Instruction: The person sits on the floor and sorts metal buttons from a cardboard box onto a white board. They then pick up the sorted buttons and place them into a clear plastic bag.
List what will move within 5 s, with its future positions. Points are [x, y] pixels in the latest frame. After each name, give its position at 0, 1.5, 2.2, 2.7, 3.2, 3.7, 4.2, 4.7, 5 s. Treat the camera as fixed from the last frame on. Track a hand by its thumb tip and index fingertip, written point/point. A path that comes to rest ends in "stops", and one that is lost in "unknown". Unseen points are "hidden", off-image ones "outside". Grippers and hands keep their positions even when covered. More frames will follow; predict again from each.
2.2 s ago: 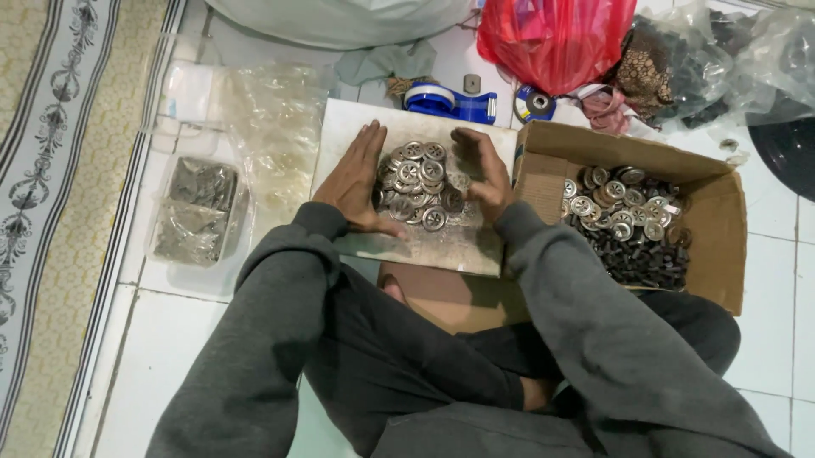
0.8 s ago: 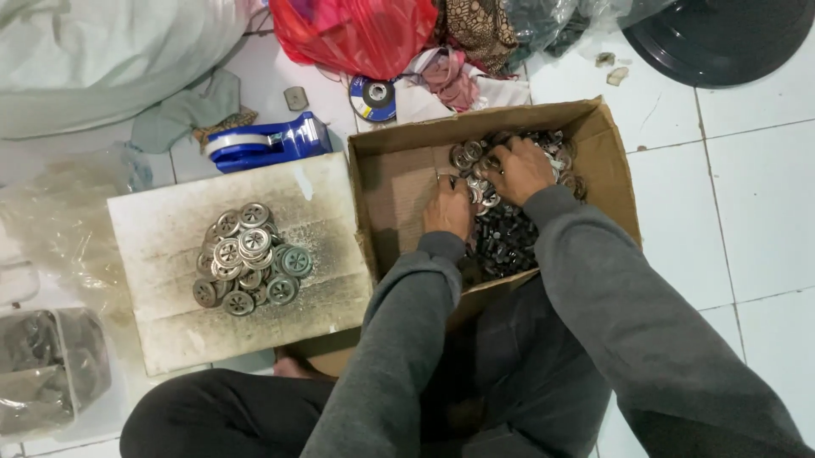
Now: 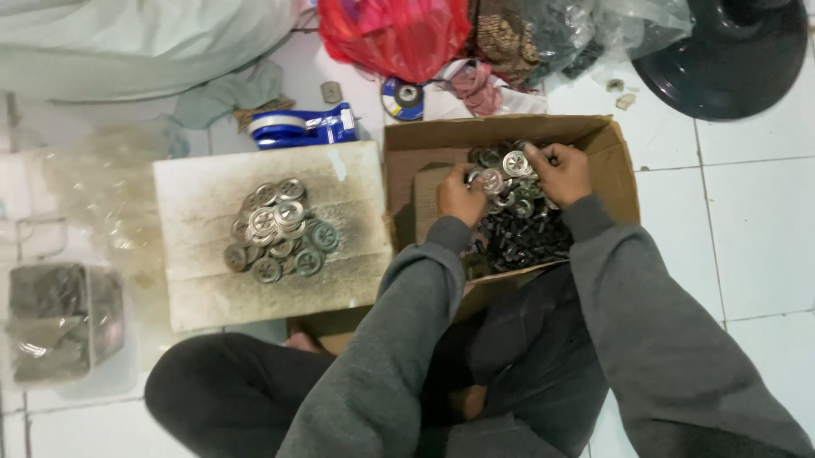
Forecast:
clear plastic bag: hidden hidden [83, 241] [71, 205] [70, 220] [9, 235] [179, 252] [213, 333] [216, 325]
pile of metal buttons: [279, 232] [296, 234] [282, 232] stops
left hand: [478, 178]/[474, 169] [302, 301]/[233, 227] [152, 248]/[145, 242] [113, 237]/[84, 233] [152, 251]/[51, 233] [87, 252]/[66, 233] [199, 343]/[201, 299] [272, 326]/[261, 320] [290, 350]/[265, 321]
right hand: [530, 147]/[536, 163] [301, 291]/[301, 218] [179, 240]/[166, 238] [153, 226]/[132, 201] [109, 212]/[100, 213] outside [151, 70]/[166, 77] [261, 397]/[243, 371] [283, 350]/[274, 347]

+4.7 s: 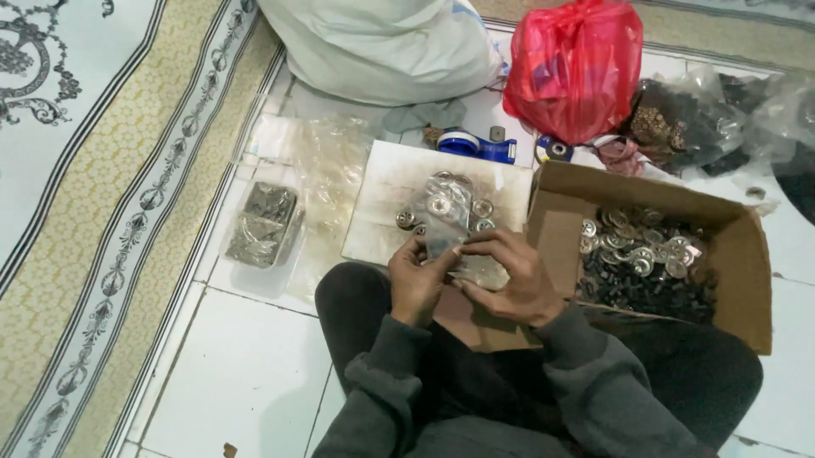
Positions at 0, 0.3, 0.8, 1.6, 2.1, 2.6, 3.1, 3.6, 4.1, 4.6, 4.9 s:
clear plastic bag: [444, 223] [452, 216] [458, 222] [401, 98] [402, 139] [342, 151] [393, 191] [399, 194] stops
handful of metal buttons: hidden hidden hidden hidden hidden hidden hidden [475, 189] [486, 192] [507, 188] [509, 184]
left hand: [462, 246]/[449, 244] [484, 256]/[458, 241] [454, 236]/[452, 232] [351, 77]/[364, 72] [390, 146]/[396, 164] [395, 148]/[397, 148] [429, 218]/[432, 199] [451, 216]/[452, 192] stops
right hand: [458, 278]/[459, 252] [477, 256]/[475, 250] [475, 238]/[485, 213] [411, 97]/[429, 69] [426, 176]/[428, 165] [412, 214]/[422, 172] [436, 219]/[440, 203] [466, 180]/[465, 171] [473, 182]/[478, 176] [510, 167]/[504, 164] [522, 156]/[501, 159]

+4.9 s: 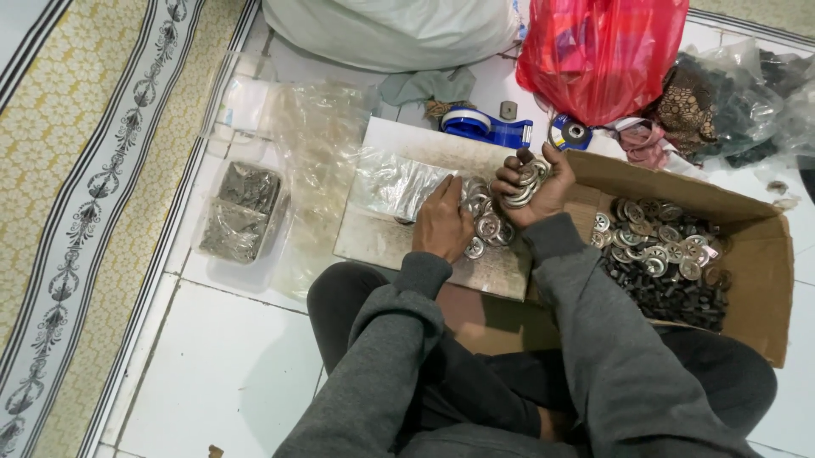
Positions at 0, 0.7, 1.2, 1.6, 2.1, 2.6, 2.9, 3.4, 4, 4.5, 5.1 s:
clear plastic bag: [400, 187] [400, 194] [397, 195] [398, 197] [395, 197] [433, 149] [396, 159] [367, 159] [401, 162] [366, 184] [402, 192]
handful of metal buttons: [526, 181] [489, 192] [484, 195] [482, 199] hidden hidden hidden hidden hidden hidden hidden
left hand: [460, 209]/[460, 179] [477, 207]/[472, 175] [481, 213]/[473, 177] [478, 215]/[472, 177] [472, 214]/[464, 178] [421, 152]/[426, 116] [383, 136]/[383, 83] [332, 118]/[346, 96] [365, 146]/[375, 153] [424, 155]/[437, 140] [469, 166]/[475, 142]
right hand: [544, 148]/[519, 151] [502, 165]/[504, 171] [502, 171]/[499, 171] [506, 177]/[492, 169] [482, 191]/[484, 181] [457, 146]/[452, 127] [427, 121]/[415, 101] [391, 128]/[378, 94] [460, 135]/[448, 120] [413, 218]/[411, 202] [446, 213]/[443, 203]

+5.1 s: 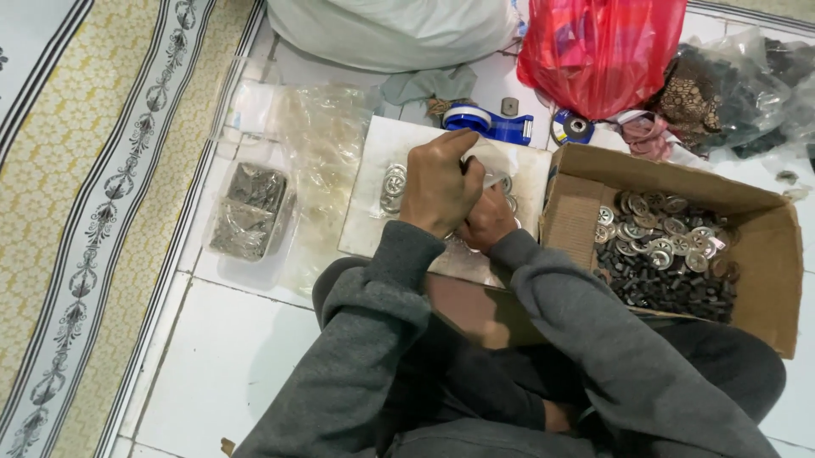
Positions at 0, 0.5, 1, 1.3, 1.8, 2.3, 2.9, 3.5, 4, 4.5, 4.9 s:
clear plastic bag: [407, 187] [417, 185] [402, 187] [403, 190] [403, 190] [401, 193] [402, 193] [401, 193] [462, 160] [460, 155] [467, 160]
handful of metal buttons: hidden hidden [551, 144] [540, 143] [508, 152] [493, 164] [493, 169] hidden hidden hidden hidden
left hand: [473, 160]/[479, 136] [468, 153]/[472, 129] [471, 166]/[473, 136] [479, 176]/[479, 139] [476, 181]/[475, 141] [479, 184]/[477, 141] [479, 187]/[478, 142] [479, 188]/[479, 140] [460, 178]/[460, 135] [433, 163]/[440, 112] [449, 169]/[462, 153]
right hand: [453, 209]/[450, 199] [488, 152]/[481, 147] [573, 105]/[553, 131] [555, 113]/[549, 107] [511, 151]/[517, 133] [490, 150]/[501, 139] [490, 144]/[493, 133] [498, 141]/[496, 128] [479, 166]/[485, 138] [486, 168]/[491, 134] [459, 205]/[475, 197]

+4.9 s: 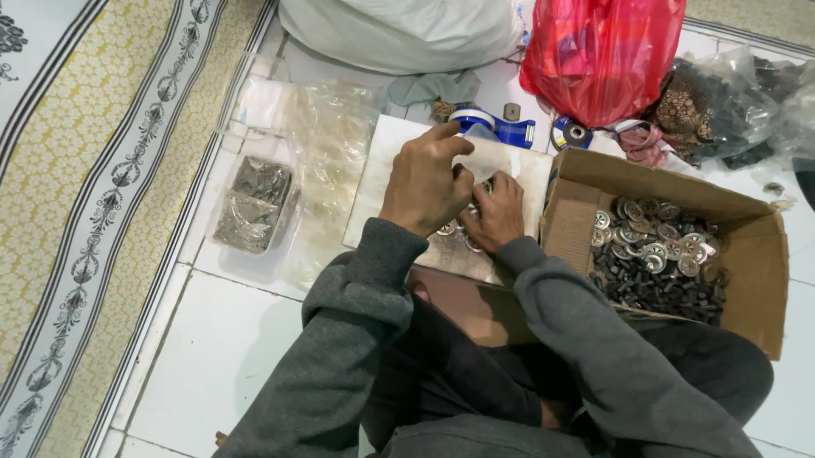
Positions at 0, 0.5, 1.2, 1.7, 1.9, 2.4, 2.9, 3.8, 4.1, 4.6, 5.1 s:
clear plastic bag: [474, 158] [479, 163] [478, 166] [479, 168] [480, 168] [480, 170] [478, 170] [469, 178] stops
handful of metal buttons: hidden hidden hidden [517, 184] [528, 179] [548, 167] [550, 145] [504, 162] [511, 162] [488, 170] [473, 171]
left hand: [456, 166]/[469, 151] [462, 170]/[472, 138] [466, 172]/[475, 139] [466, 174]/[476, 140] [468, 175]/[477, 141] [471, 175]/[481, 141] [474, 175]/[482, 139] [477, 176]/[483, 141] [482, 175]/[482, 141] [488, 177]/[483, 140] [482, 177]/[487, 147]
right hand: [460, 205]/[476, 198] [488, 177]/[490, 184] [503, 159]/[503, 182] [528, 147]/[531, 171] [545, 148]/[543, 171] [575, 131]/[562, 155] [584, 77]/[570, 111] [524, 120]/[536, 128] [527, 119]/[539, 131] [514, 127]/[528, 139] [477, 139]/[496, 140]

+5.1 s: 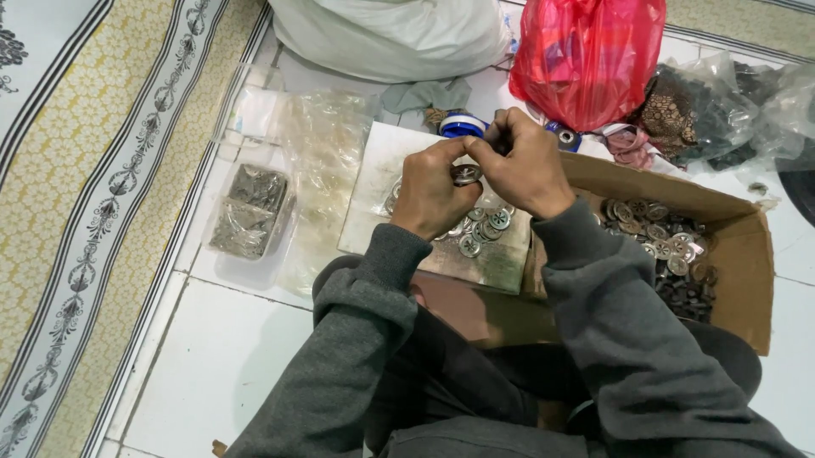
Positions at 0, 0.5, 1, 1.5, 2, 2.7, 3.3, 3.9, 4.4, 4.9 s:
clear plastic bag: [463, 176] [471, 169] [466, 164] [443, 154] [412, 161] [418, 133] [438, 153] [442, 150] [450, 152] [459, 147]
handful of metal buttons: hidden hidden hidden hidden hidden hidden hidden hidden [518, 169] [531, 140]
left hand: [475, 179]/[479, 149] [459, 178]/[464, 143] [456, 173]/[459, 137] [437, 158]/[419, 101] [403, 134]/[370, 132] [382, 126]/[385, 132] [419, 139]/[410, 142] [424, 152]/[417, 149] [427, 162]/[421, 151] [446, 159]/[438, 152]
right hand: [470, 142]/[488, 143] [492, 146]/[503, 137] [478, 165]/[489, 150] [456, 160]/[466, 140] [425, 109]/[432, 128] [464, 118]/[457, 116] [433, 230]/[456, 184] [450, 204]/[466, 196] [492, 150]/[499, 163] [573, 77]/[545, 103]

